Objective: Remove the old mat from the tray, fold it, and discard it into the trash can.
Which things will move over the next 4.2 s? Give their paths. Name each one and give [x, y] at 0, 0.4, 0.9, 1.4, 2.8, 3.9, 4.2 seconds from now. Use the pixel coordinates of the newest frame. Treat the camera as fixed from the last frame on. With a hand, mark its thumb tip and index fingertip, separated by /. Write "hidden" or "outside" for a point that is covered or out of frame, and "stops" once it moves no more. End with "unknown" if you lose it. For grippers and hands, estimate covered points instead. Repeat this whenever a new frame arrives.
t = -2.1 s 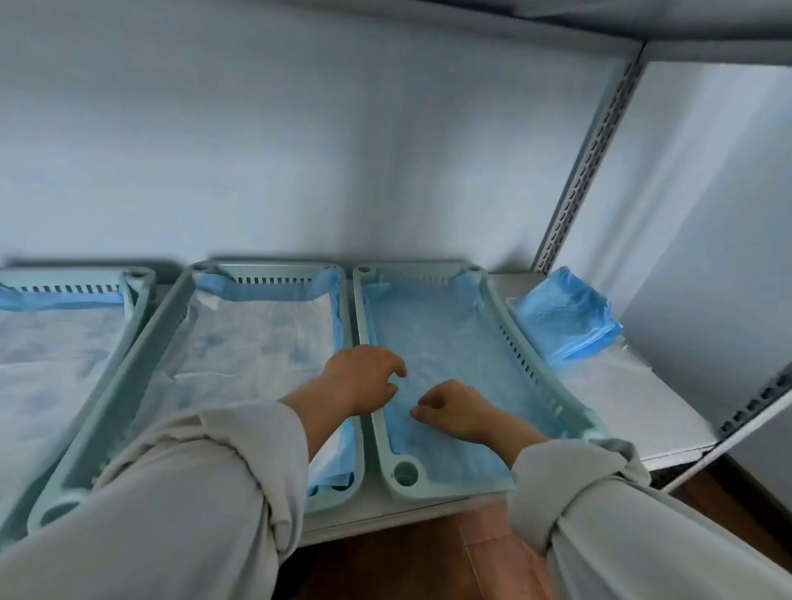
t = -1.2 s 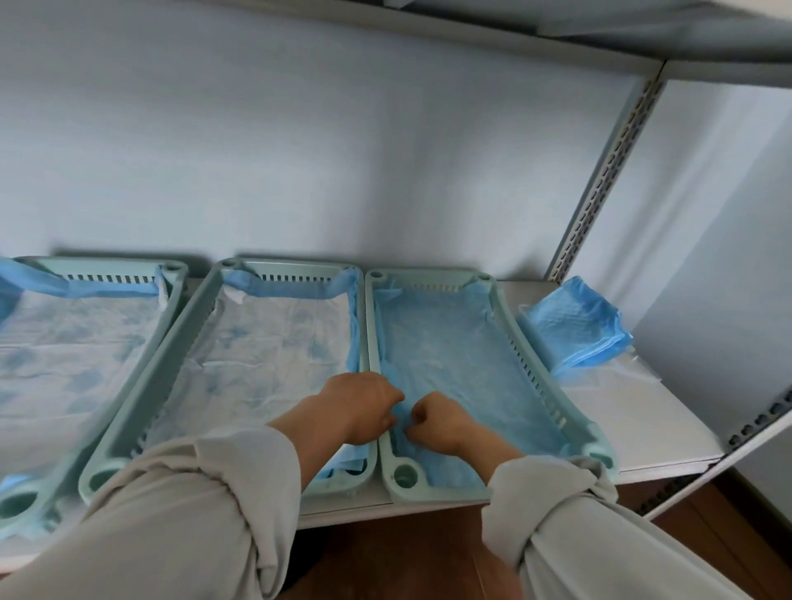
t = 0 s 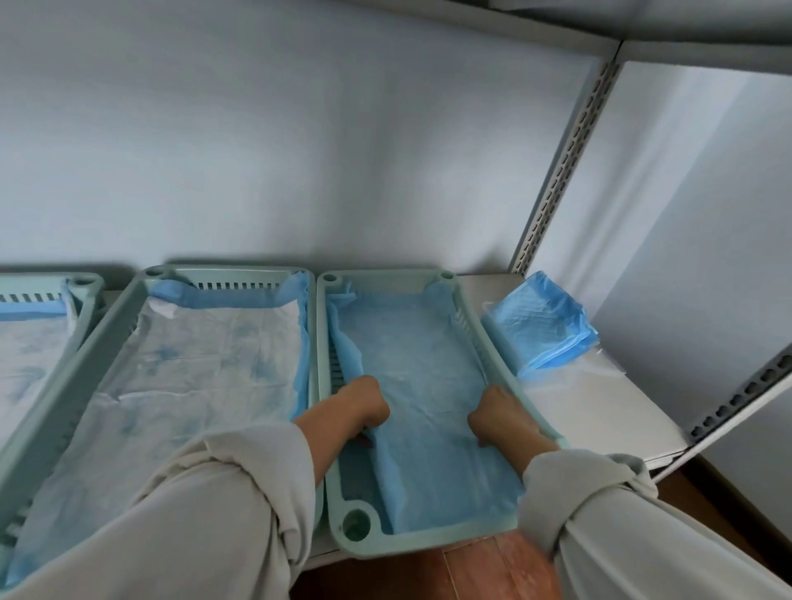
plain blue mat: [427, 402] [428, 403] [422, 410] [420, 408] [436, 406] [326, 322] [269, 227]
left hand: [371, 414]/[367, 406] [370, 390]/[392, 371] [381, 372]/[373, 334] [380, 368]/[363, 337] [383, 359]/[351, 373] [254, 226]/[251, 230] [147, 216]/[139, 231]
right hand: [487, 421]/[492, 402] [488, 403]/[488, 397] [475, 391]/[480, 390] [453, 362]/[463, 365] [489, 315]/[500, 327] [417, 257]/[409, 255] [381, 239]/[379, 245]

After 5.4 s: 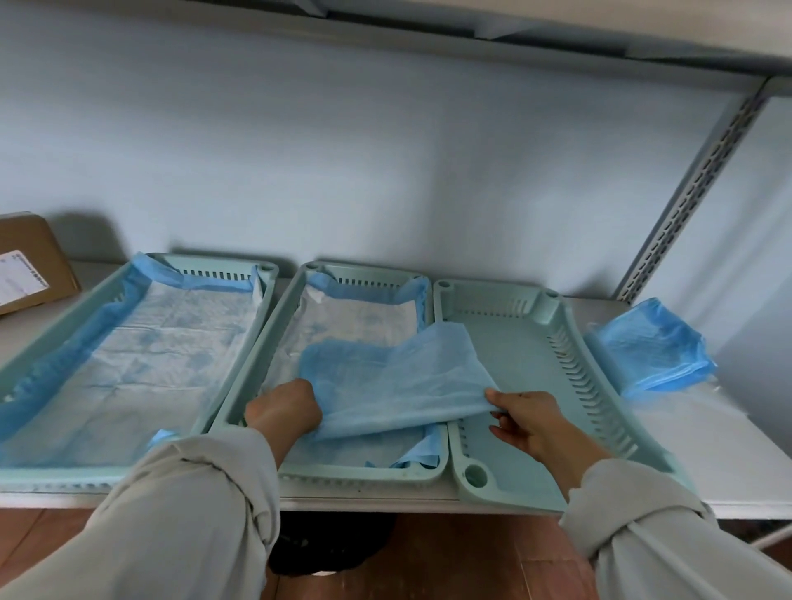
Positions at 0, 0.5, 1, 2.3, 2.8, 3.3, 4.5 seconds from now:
plain blue mat: [396, 384] [393, 374] [388, 377] [358, 396] [364, 367] [386, 382] [416, 409]
left hand: [299, 406]/[299, 395] [412, 413]/[421, 365] [412, 410]/[417, 376] [359, 312]/[365, 321] [353, 288]/[352, 291] [336, 323]/[334, 318] [348, 397]/[345, 390]
right hand: [482, 397]/[494, 407] [468, 390]/[472, 388] [449, 361]/[443, 356] [384, 374]/[394, 376] [421, 313]/[430, 308] [454, 332]/[476, 339] [479, 389]/[489, 387]

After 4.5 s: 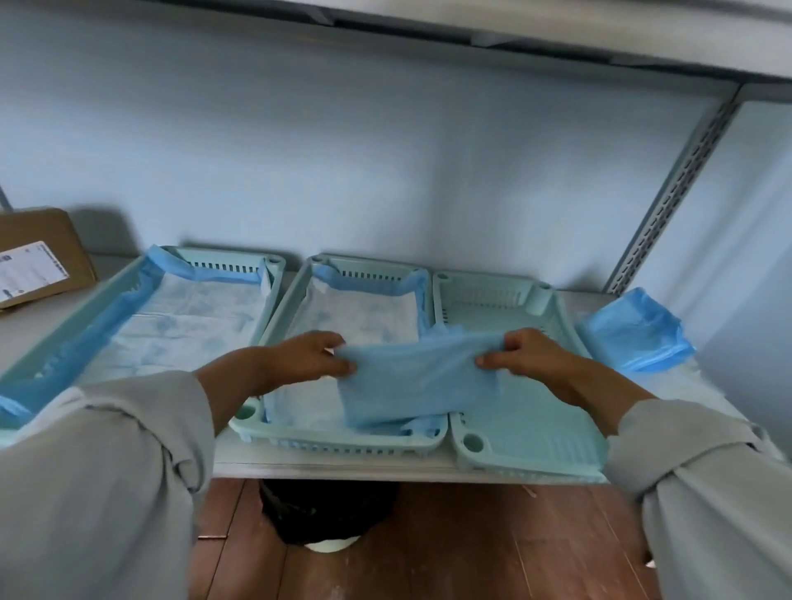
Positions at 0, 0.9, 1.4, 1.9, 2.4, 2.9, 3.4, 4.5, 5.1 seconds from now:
plain blue mat: [418, 381] [448, 379] [442, 364] [449, 342] [440, 360] [453, 359] [434, 374] [405, 351] [399, 359]
left hand: [356, 369]/[353, 364] [390, 358]/[386, 364] [413, 348]/[402, 353] [397, 316]/[390, 317] [405, 354]/[384, 358] [424, 344]/[412, 341] [412, 346]/[405, 364] [375, 288]/[372, 278] [391, 328]/[385, 332]
right hand: [475, 363]/[484, 361] [502, 391]/[491, 388] [476, 371]/[484, 378] [489, 342]/[495, 348] [485, 363]/[495, 386] [501, 344]/[496, 350] [459, 371]/[462, 373] [449, 344]/[442, 311] [409, 345]/[412, 341]

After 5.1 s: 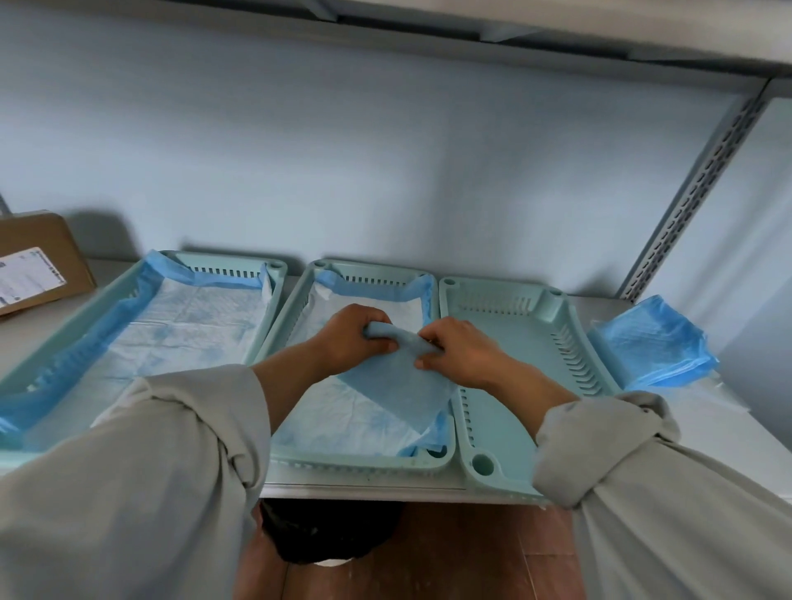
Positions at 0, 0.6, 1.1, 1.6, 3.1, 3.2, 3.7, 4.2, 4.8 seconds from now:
plain blue mat: [402, 377] [382, 465] [408, 531] [390, 535] [373, 579] [367, 573] [344, 587] [336, 581] [336, 581]
trash can with black bag: [332, 531] [332, 531] [332, 531] [329, 529] [338, 575] stops
left hand: [394, 344]/[387, 348] [330, 426]/[316, 414] [308, 539]/[297, 533] [314, 546]/[315, 538] [304, 584]/[327, 571] [298, 584]/[315, 570] [294, 589]/[308, 571] [307, 511]/[327, 519] [307, 396]/[325, 397]
right hand: [413, 362]/[417, 357] [392, 463]/[382, 454] [384, 512]/[374, 502] [372, 501]/[363, 500] [382, 576]/[381, 556] [373, 570]/[375, 558] [350, 580]/[359, 568] [340, 525]/[335, 524] [395, 379]/[393, 389]

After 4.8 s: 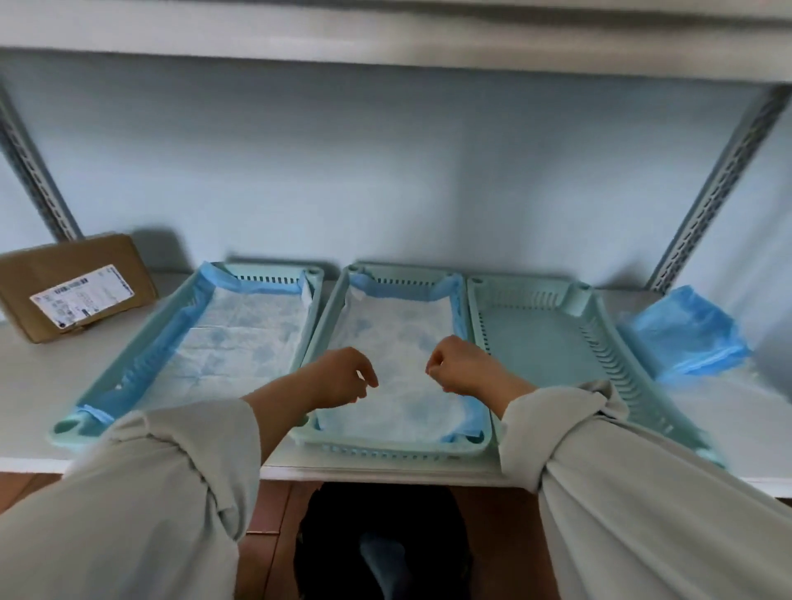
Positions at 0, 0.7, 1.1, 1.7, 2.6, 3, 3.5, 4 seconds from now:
white mat with blue border: [398, 361] [390, 357] [393, 370] [394, 375] [399, 379] [400, 371] [386, 378] [385, 380]
left hand: [358, 385]/[374, 386] [325, 421]/[338, 390] [355, 413]/[357, 383] [348, 382]/[324, 358] [353, 336]/[341, 331] [334, 314]/[334, 321] [311, 312]/[303, 301] [311, 331]/[318, 324]
right hand: [435, 369]/[434, 378] [447, 378]/[457, 379] [452, 395]/[445, 360] [429, 374]/[436, 378] [452, 339]/[448, 325] [462, 329]/[452, 323] [454, 358]/[455, 349] [452, 338]/[442, 331]

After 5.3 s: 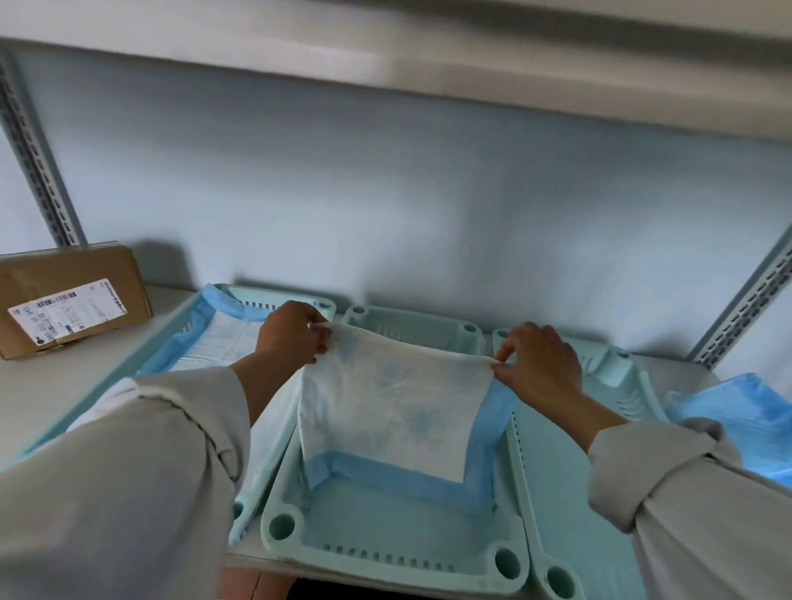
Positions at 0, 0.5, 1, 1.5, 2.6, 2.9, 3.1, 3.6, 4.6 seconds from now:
white mat with blue border: [398, 414] [458, 334] [446, 453] [463, 442] [442, 444] [444, 448] [441, 441] [402, 456] [395, 460]
left hand: [318, 331]/[326, 328] [353, 365]/[360, 367] [355, 452]/[367, 434] [368, 417]/[364, 398] [377, 452]/[383, 412] [407, 446]/[416, 430] [430, 527]/[447, 485] [381, 418]/[384, 427] [366, 462]/[369, 422]
right hand: [495, 358]/[497, 357] [550, 363]/[548, 358] [536, 442]/[537, 434] [384, 449]/[391, 431] [433, 444]/[434, 416] [508, 435]/[533, 397] [512, 442]/[536, 432] [415, 423]/[426, 438] [426, 482]/[439, 474]

